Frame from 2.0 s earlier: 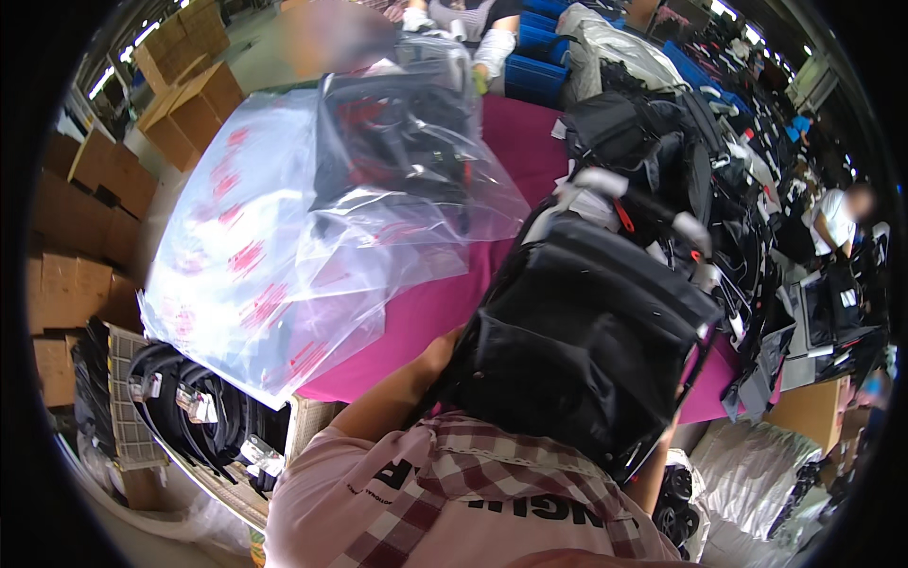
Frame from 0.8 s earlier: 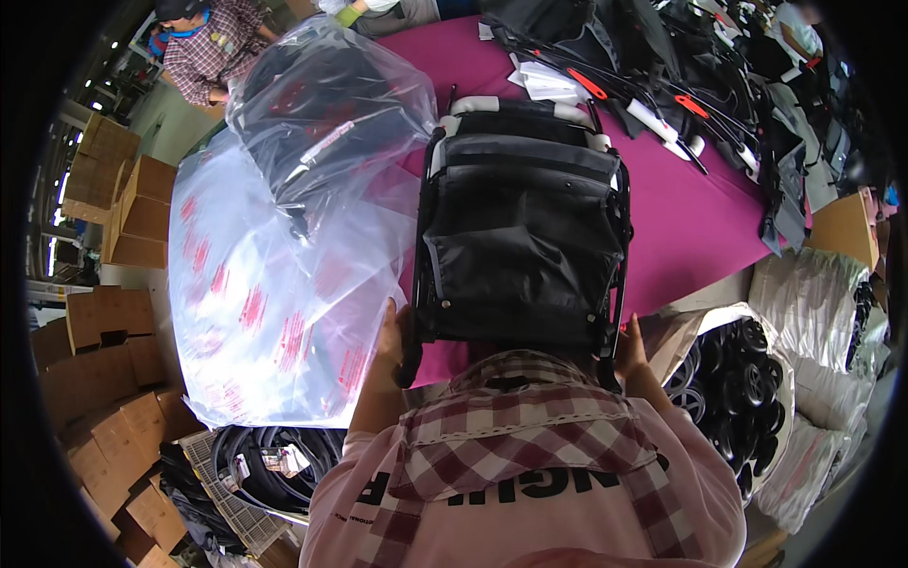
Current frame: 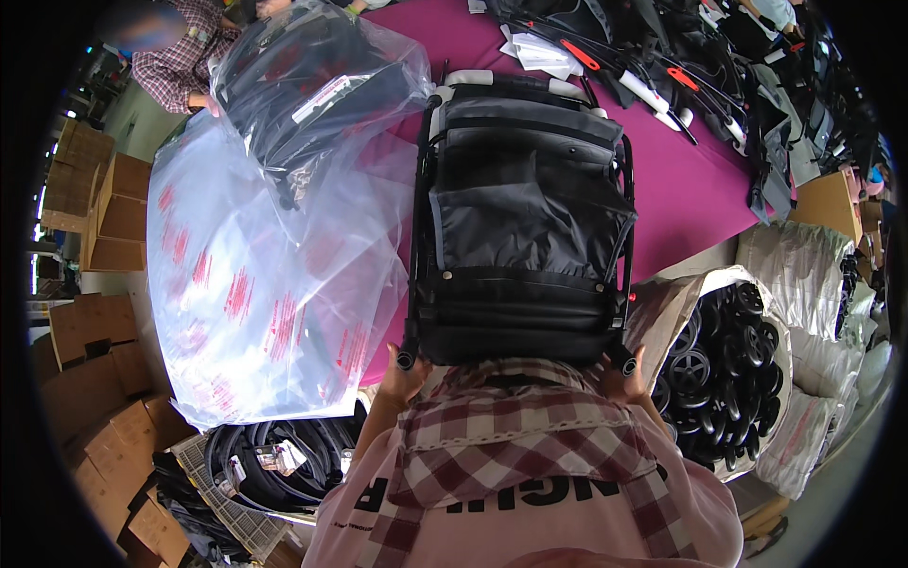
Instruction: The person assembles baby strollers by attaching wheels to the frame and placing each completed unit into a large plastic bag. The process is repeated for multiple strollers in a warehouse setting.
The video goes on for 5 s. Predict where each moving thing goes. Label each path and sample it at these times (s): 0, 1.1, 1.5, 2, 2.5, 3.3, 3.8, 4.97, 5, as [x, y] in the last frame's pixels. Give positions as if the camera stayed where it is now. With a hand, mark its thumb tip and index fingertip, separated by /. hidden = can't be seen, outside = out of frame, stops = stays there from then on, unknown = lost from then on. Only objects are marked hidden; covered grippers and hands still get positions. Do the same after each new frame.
black folded stroller frame: [522, 220] [528, 240] [530, 238] [527, 216] [527, 191] [522, 191] [469, 202] [438, 137] [444, 116]
left hand: [385, 343]/[424, 335] [449, 370]/[423, 336] [446, 350]/[458, 331] [430, 308]/[428, 281] [442, 202]/[461, 203] [426, 228]/[433, 221] [375, 270]/[396, 259] [398, 278]/[403, 277] [399, 284]/[404, 282]
right hand: [644, 348]/[599, 347] [602, 377]/[629, 333] [615, 362]/[611, 340] [642, 292]/[631, 279] [632, 209]/[609, 210] [636, 211]/[613, 209] [584, 149]/[566, 160] [545, 226]/[536, 202] [547, 220]/[541, 197]

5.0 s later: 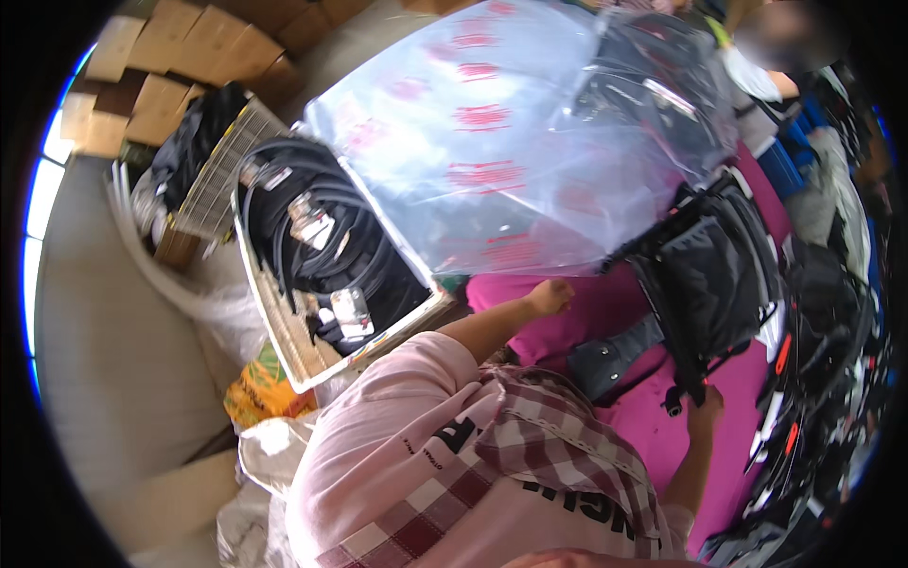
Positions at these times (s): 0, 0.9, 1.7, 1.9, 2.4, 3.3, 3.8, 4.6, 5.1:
black stroller canopy: hidden [321, 242] [325, 233] [322, 230] [280, 225] [789, 228] [592, 231] [732, 349] [720, 316]
left hand: [571, 293]/[572, 296] [411, 325]/[417, 324] [382, 208]/[375, 220] [380, 216]/[380, 220] [334, 226]/[336, 231] [608, 290]/[619, 264] [452, 80]/[511, 80] [668, 221]/[669, 214] [680, 263]/[687, 257]
right hand: [682, 396]/[694, 381] [485, 278]/[478, 245] [479, 269]/[479, 211] [480, 272]/[482, 210] [469, 262]/[475, 204] [734, 271]/[758, 238] [674, 335]/[681, 314] [761, 392]/[774, 382] [741, 357]/[748, 347]

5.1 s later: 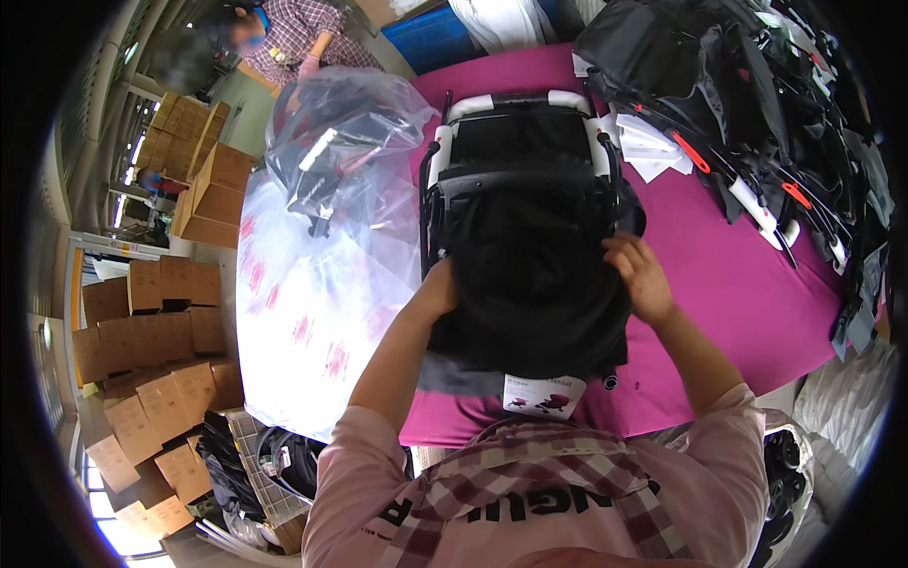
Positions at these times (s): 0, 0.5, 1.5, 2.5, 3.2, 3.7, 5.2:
black stroller canopy: [528, 298] [514, 303] [508, 319] stops
black stroller wheel set: hidden hidden [722, 552] [714, 498] [535, 433] [517, 204] [508, 174]
left hand: [474, 279]/[480, 259] [445, 257]/[445, 251] [607, 404]/[620, 384] [580, 452]/[589, 429] [480, 471]/[477, 443] [414, 221]/[444, 215] [440, 361]/[432, 333]
right hand: [616, 272]/[609, 258] [596, 259]/[581, 237] [713, 549]/[738, 550] [702, 506]/[721, 487] [592, 447]/[597, 402] [621, 194]/[609, 196] [600, 372]/[611, 334]

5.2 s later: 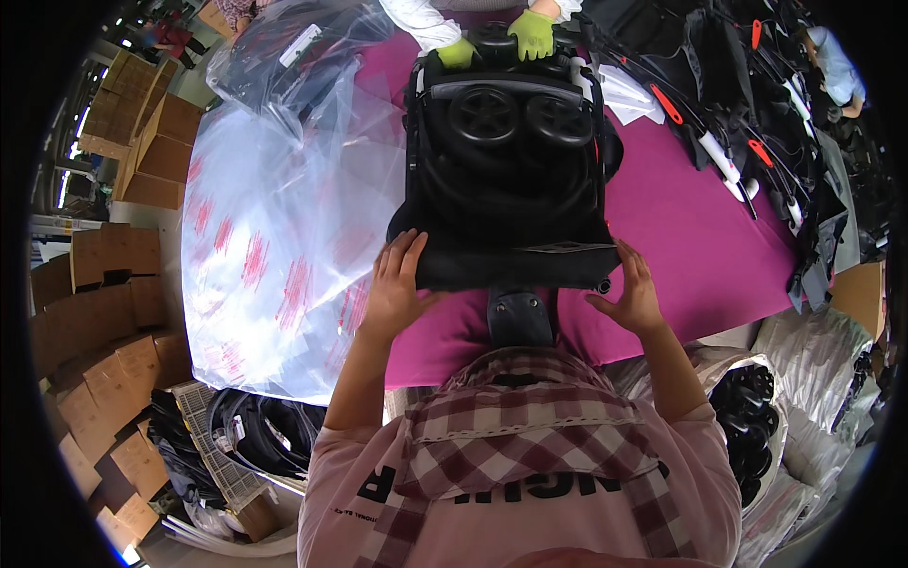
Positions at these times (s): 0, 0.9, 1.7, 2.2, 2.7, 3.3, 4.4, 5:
clear plastic bag: hidden [282, 258] [304, 248] [328, 255] [327, 309] [374, 307] [520, 312] [461, 325]
left hand: [434, 274]/[427, 240] [395, 259]/[362, 228] [296, 272]/[281, 270] [317, 253]/[320, 252] [260, 321]/[268, 321] [412, 327]/[412, 334] [395, 319]/[368, 310] [358, 332]/[358, 331]
right hand: [601, 281]/[612, 242] [614, 267]/[619, 259] [578, 354]/[588, 343] [554, 344]/[561, 338] [420, 297]/[414, 318] [462, 335]/[476, 334] [753, 322]/[747, 332] [666, 274]/[667, 276]

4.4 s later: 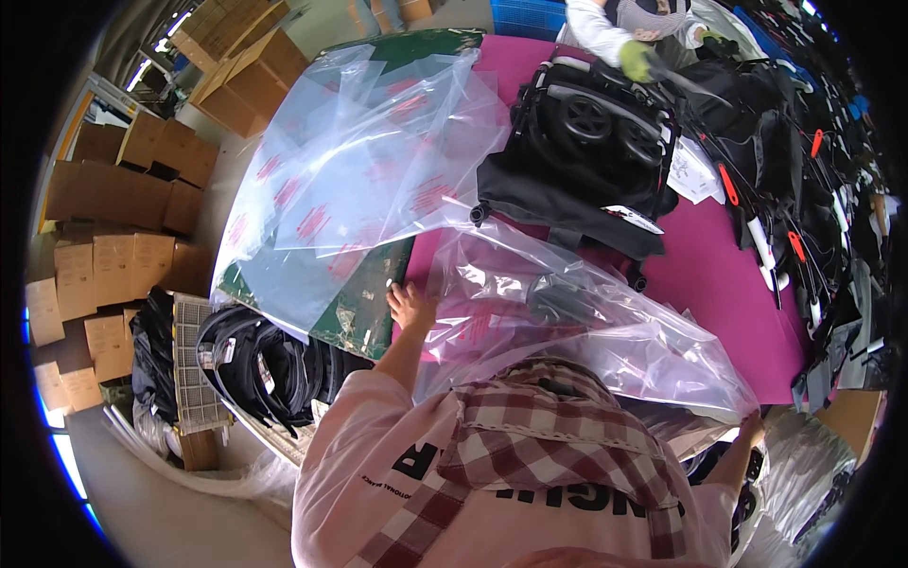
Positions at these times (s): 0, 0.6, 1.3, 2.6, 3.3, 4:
clear plastic bag: [567, 319] [509, 302] [583, 302] [434, 382] [249, 333] [295, 284]
left hand: [441, 297]/[419, 281] [404, 294]/[404, 294] [481, 318]/[490, 326] [416, 387]/[418, 388] [305, 386]/[298, 374] [192, 406]/[127, 358]
right hand: [759, 408]/[750, 417] [700, 326]/[700, 330] [555, 322]/[564, 327] [541, 233]/[540, 222] [401, 217]/[400, 204] [337, 374]/[319, 354]

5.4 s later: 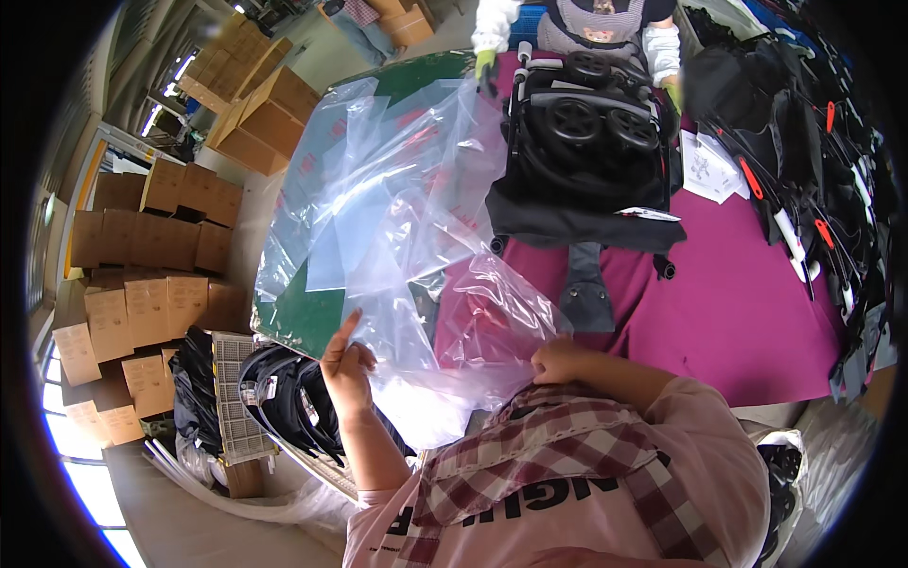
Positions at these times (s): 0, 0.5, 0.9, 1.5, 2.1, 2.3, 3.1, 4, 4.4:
clear plastic bag: [447, 334] [483, 286] [637, 216] [607, 201] [603, 190] [648, 156] stops
black stroller frame with gray flap: [802, 163] [802, 163] [802, 163] [802, 163] [802, 163] [802, 163] [802, 163] [845, 196] [857, 219]
left hand: [358, 348]/[356, 315] [380, 257]/[370, 221] [510, 144]/[495, 112] [503, 82]/[501, 82] [559, 80]/[539, 61] [589, 146]/[571, 100] [689, 310]/[697, 290] [694, 308]/[691, 287] [701, 281]/[697, 266]
right hand: [535, 386]/[541, 376] [544, 364]/[550, 353] [651, 304]/[655, 303] [647, 222]/[636, 227] [658, 164]/[659, 173] [645, 267]/[643, 267] [732, 355]/[739, 347] [817, 243]/[824, 224] [816, 289]/[826, 273]

